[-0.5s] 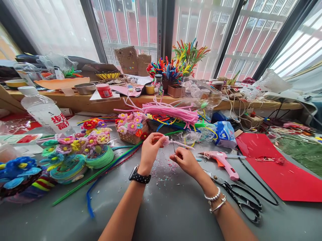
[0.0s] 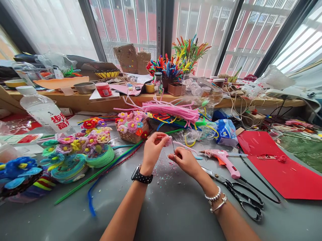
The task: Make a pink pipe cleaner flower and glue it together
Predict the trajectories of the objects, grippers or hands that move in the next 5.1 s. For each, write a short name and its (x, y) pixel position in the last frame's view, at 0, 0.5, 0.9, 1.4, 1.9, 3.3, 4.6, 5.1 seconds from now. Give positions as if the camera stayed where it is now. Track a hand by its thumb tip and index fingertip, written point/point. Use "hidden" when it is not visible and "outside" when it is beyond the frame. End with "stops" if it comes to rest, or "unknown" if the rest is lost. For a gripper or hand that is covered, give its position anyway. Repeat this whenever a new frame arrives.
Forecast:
pink pipe cleaner flower: (170, 140) (169, 139) (169, 138) (160, 135) (167, 136) (169, 137) (174, 147) (177, 146)
small metal scissors: (174, 150) (175, 149) (176, 150) (180, 146) (174, 149) (174, 150) (183, 143) (186, 140)
left hand: (169, 138)/(167, 137) (169, 138)/(164, 133) (168, 138)/(161, 135) (158, 132)/(151, 129) (167, 136)/(160, 131) (170, 136)/(161, 130) (175, 148)/(171, 135) (174, 144)/(173, 138)
right hand: (167, 155)/(177, 160) (168, 154)/(178, 159) (168, 154)/(180, 159) (178, 150)/(179, 159) (174, 153)/(170, 162) (167, 152)/(178, 162) (176, 148)/(182, 156) (180, 145)/(183, 154)

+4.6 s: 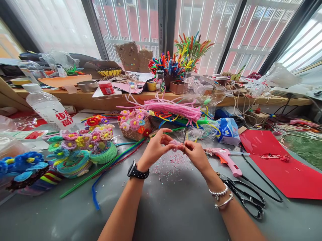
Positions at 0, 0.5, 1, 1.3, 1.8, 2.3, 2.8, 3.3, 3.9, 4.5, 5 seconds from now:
pink pipe cleaner flower: (175, 145) (178, 144) (175, 137) (169, 135) (169, 135) (170, 136) (167, 133) (166, 134) (165, 133) (170, 135) (170, 135)
small metal scissors: (185, 141) (187, 138) (190, 137) (177, 144) (174, 146) (174, 147) (177, 145) (176, 148) (179, 145) stops
left hand: (177, 145)/(173, 133) (176, 141)/(175, 135) (177, 137)/(179, 138) (171, 134)/(171, 135) (172, 135)/(170, 139) (173, 134)/(170, 140) (169, 133)/(169, 132) (169, 134)/(164, 130) (168, 133)/(161, 129) (172, 135)/(166, 131) (171, 135)/(167, 132)
right hand: (177, 145)/(184, 153) (181, 143)/(185, 151) (182, 141)/(184, 150) (175, 148)/(172, 155) (170, 151)/(170, 160) (171, 150)/(170, 160) (171, 150)/(176, 159) (171, 155)/(177, 161) (174, 150)/(185, 160) (173, 155)/(182, 155) (173, 153)/(185, 158)

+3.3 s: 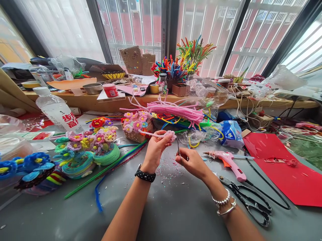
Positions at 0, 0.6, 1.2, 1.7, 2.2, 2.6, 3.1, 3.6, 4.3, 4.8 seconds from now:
small metal scissors: (179, 150) (181, 148) (182, 150) (181, 149) (181, 148) (181, 149) (183, 149) (182, 153) (184, 151) (184, 154)
left hand: (172, 136)/(167, 132) (170, 135)/(164, 131) (175, 138)/(169, 133) (174, 137)/(170, 134) (175, 137)/(168, 132) (174, 137)/(166, 131) (175, 139)/(165, 129) (169, 140)/(162, 128) (169, 141)/(164, 130) (166, 141)/(166, 142)
right hand: (173, 157)/(179, 163) (176, 153)/(187, 162) (176, 158)/(185, 158) (176, 155)/(187, 160) (174, 156)/(183, 160) (175, 153)/(188, 161) (178, 159)/(190, 162) (177, 159)/(191, 165) (179, 156)/(191, 163) (186, 157)/(186, 159)

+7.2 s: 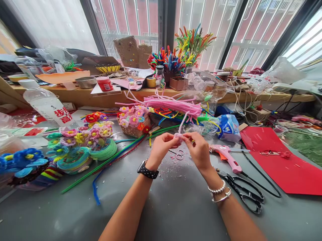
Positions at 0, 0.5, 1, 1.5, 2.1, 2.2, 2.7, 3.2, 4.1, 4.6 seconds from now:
left hand: (180, 139)/(178, 140) (181, 140)/(178, 141) (180, 141)/(177, 138) (181, 141)/(177, 140) (179, 136)/(176, 134) (179, 136)/(177, 135) (182, 140)/(182, 140) (162, 127)/(165, 125) (182, 140)/(179, 141) (180, 136)/(179, 135)
right hand: (183, 138)/(182, 138) (181, 140)/(180, 143) (181, 140)/(180, 140) (180, 140)/(179, 142) (181, 138)/(180, 137) (180, 138)/(178, 140) (182, 139)/(183, 144) (190, 138)/(187, 139) (183, 140)/(182, 142) (182, 139)/(182, 141)

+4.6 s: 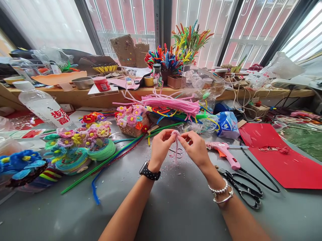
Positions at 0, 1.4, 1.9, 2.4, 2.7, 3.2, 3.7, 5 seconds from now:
pink pipe cleaner flower: (176, 135) (177, 142) (176, 137) (177, 136) (178, 138) (179, 138) (178, 139) (177, 135)
left hand: (178, 134)/(177, 133) (179, 145)/(177, 142) (179, 142)/(181, 141) (179, 142)/(177, 141) (181, 143)/(178, 144) (179, 143)/(178, 144) (178, 143)/(177, 144) (175, 137)/(175, 138)

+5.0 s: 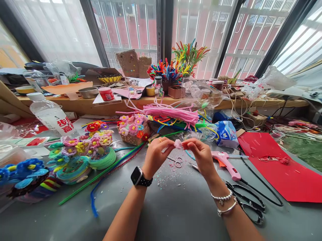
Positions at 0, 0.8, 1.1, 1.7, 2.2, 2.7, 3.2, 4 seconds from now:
pink pipe cleaner flower: (178, 144) (165, 138) (168, 136) (167, 131) (168, 127) (162, 126) (155, 127) (144, 126)
left hand: (176, 147)/(176, 147) (170, 140)/(171, 139) (172, 142)/(170, 141) (172, 141)/(172, 142) (171, 140)/(172, 141) (168, 138)/(170, 138) (163, 137)/(164, 136) (159, 137)/(152, 142)
right hand: (185, 145)/(182, 146) (170, 155)/(169, 159) (170, 155)/(171, 157) (171, 154)/(171, 157) (170, 154)/(170, 155) (169, 155)/(169, 157) (168, 154)/(168, 159) (161, 166)/(164, 173)

